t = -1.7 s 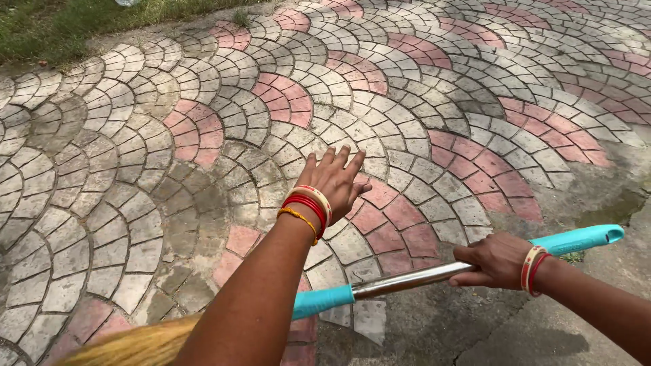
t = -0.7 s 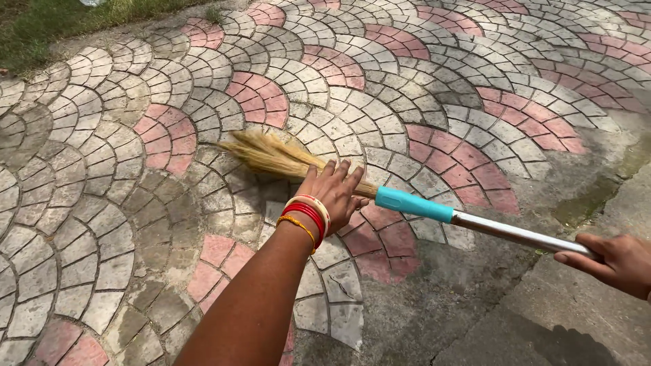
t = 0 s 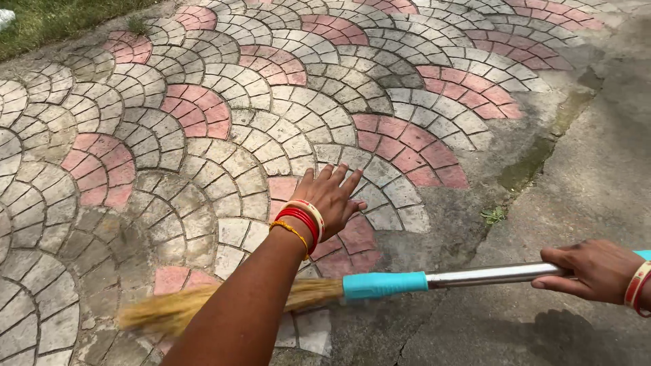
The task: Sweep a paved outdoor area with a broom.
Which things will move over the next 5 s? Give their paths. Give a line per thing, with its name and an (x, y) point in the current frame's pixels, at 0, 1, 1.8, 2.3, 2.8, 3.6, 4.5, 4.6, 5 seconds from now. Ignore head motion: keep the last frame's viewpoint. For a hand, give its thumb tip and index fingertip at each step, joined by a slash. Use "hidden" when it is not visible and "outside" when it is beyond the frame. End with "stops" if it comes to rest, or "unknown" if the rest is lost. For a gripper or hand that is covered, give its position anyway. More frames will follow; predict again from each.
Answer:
grass broom with steel and turquoise handle: (429, 281) (480, 209) (434, 229) (401, 243) (370, 215) (282, 210) (55, 238) (34, 290) (51, 252)
left hand: (363, 201)/(357, 166) (371, 191)/(365, 157) (372, 191)/(367, 158) (362, 194)/(356, 160) (349, 194)/(341, 160) (247, 239)/(234, 210) (117, 244)/(143, 239) (84, 275)/(115, 262) (109, 254)/(124, 259)
right hand: (538, 280)/(560, 275) (593, 266)/(616, 270) unknown

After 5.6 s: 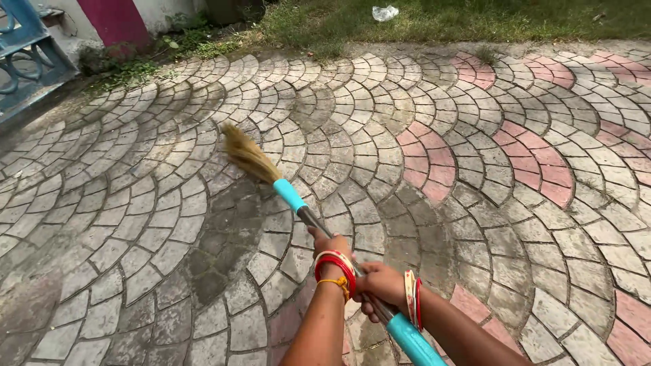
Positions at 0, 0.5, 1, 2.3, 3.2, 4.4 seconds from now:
grass broom with steel and turquoise handle: (303, 211) (272, 202) (342, 181) (222, 174) (178, 164) (236, 145)
left hand: (338, 232)/(311, 222) (305, 233)/(284, 232) (356, 217)/(341, 211) (252, 188)/(230, 194) (215, 182)/(189, 191) (253, 164)/(244, 161)
right hand: (350, 288)/(349, 286) (328, 280)/(331, 276) (346, 269)/(348, 259) (261, 214)/(274, 201) (236, 215)/(238, 187) (236, 211)/(242, 190)

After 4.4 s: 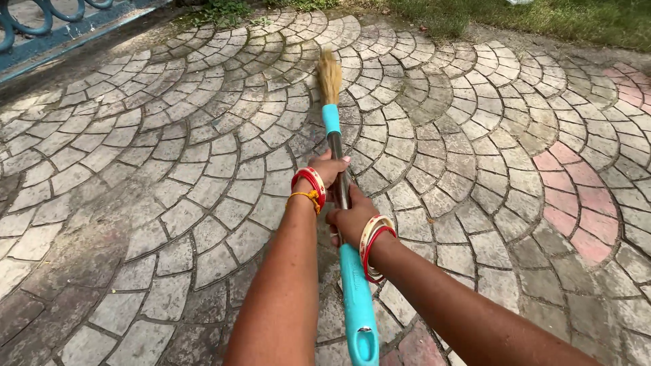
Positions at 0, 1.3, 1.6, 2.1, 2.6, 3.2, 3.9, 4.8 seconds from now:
grass broom with steel and turquoise handle: (334, 135) (329, 154) (451, 153) (474, 205) (487, 254) (495, 252) (504, 250) (606, 263)
left hand: (342, 161)/(329, 153) (354, 192)/(341, 185) (449, 204)/(429, 181) (484, 248)/(459, 229) (536, 309)/(480, 285) (528, 308)/(473, 275) (531, 320)/(479, 270) (581, 332)/(543, 270)
right hand: (325, 222)/(332, 193) (352, 246)/(357, 208) (424, 258)/(451, 220) (510, 328)/(500, 279) outside/(561, 343) outside/(563, 348) outside/(543, 345) outside/(588, 346)

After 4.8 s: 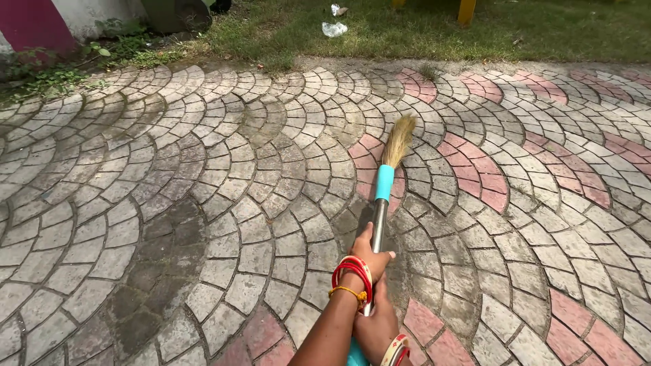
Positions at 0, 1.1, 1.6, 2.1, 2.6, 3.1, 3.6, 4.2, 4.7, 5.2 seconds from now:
grass broom with steel and turquoise handle: (381, 201) (231, 204) (277, 153) (375, 167) (283, 218) (315, 247) (443, 197) (465, 219) (449, 222) (367, 246)
left hand: (386, 256)/(359, 221) (282, 230)/(246, 219) (304, 211)/(291, 194) (376, 209)/(368, 200) (338, 260)/(301, 254) (396, 276)/(348, 282) (500, 257)/(445, 244) (527, 284)/(486, 280) (505, 283)/(471, 278) (433, 288)/(392, 278)
right hand: (346, 307)/(372, 263) (288, 296)/(286, 251) (293, 273)/(318, 220) (331, 249)/(356, 213) (353, 319)/(339, 271) (450, 348)/(414, 283) (507, 307)/(504, 270) (536, 322)/(530, 307) (527, 320)/(524, 308) (481, 350)/(459, 303)

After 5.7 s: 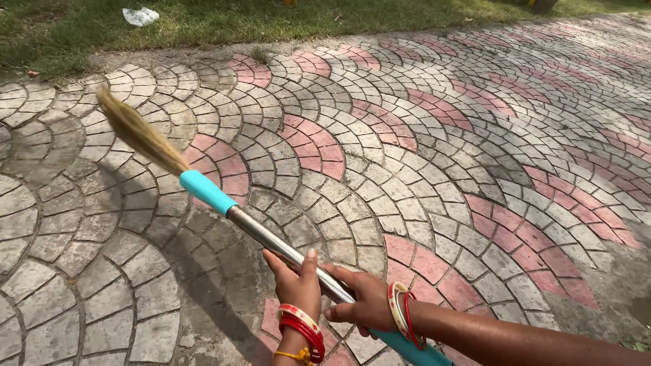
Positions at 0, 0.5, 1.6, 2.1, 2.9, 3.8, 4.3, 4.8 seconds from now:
grass broom with steel and turquoise handle: (233, 211) (286, 181) (258, 239) (225, 260) (249, 262) (331, 189) (323, 231) (272, 248)
left hand: (313, 256)/(262, 255) (340, 223)/(296, 217) (337, 264)/(292, 268) (321, 279)/(271, 287) (348, 293)/(302, 283) (357, 250)/(332, 236) (346, 252)/(325, 243) (311, 236)/(303, 200)
right hand: (330, 316)/(319, 270) (342, 265)/(338, 249) (351, 291)/(352, 277) (342, 311)/(337, 283) (358, 299)/(362, 283) (391, 235)/(410, 239) (414, 271)/(431, 264) (385, 276)/(404, 268)

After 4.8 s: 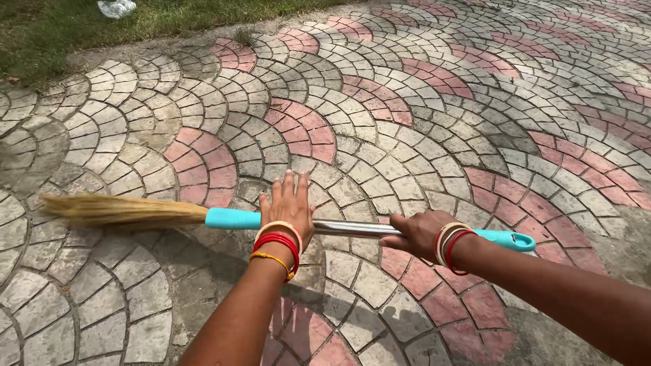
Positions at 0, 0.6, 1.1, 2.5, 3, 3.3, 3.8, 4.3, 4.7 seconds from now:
grass broom with steel and turquoise handle: (273, 222) (251, 248) (229, 236) (208, 183) (211, 175) (178, 254) (111, 304) (43, 329) (110, 200)
left hand: (308, 207)/(296, 172) (226, 224)/(242, 186) (195, 245)/(203, 210) (161, 275)/(160, 256) (154, 275)/(152, 259) (110, 297)/(108, 281) (49, 328)/(53, 308) (18, 360)/(28, 328) (23, 357)/(30, 327)
right hand: (384, 237)/(404, 229) (369, 242)/(388, 230) (344, 232)/(365, 219) (299, 218)/(327, 212) (291, 210)/(321, 206) (287, 239)/(311, 225) (237, 258)/(264, 236) (192, 278)/(226, 254) (204, 230)/(242, 224)

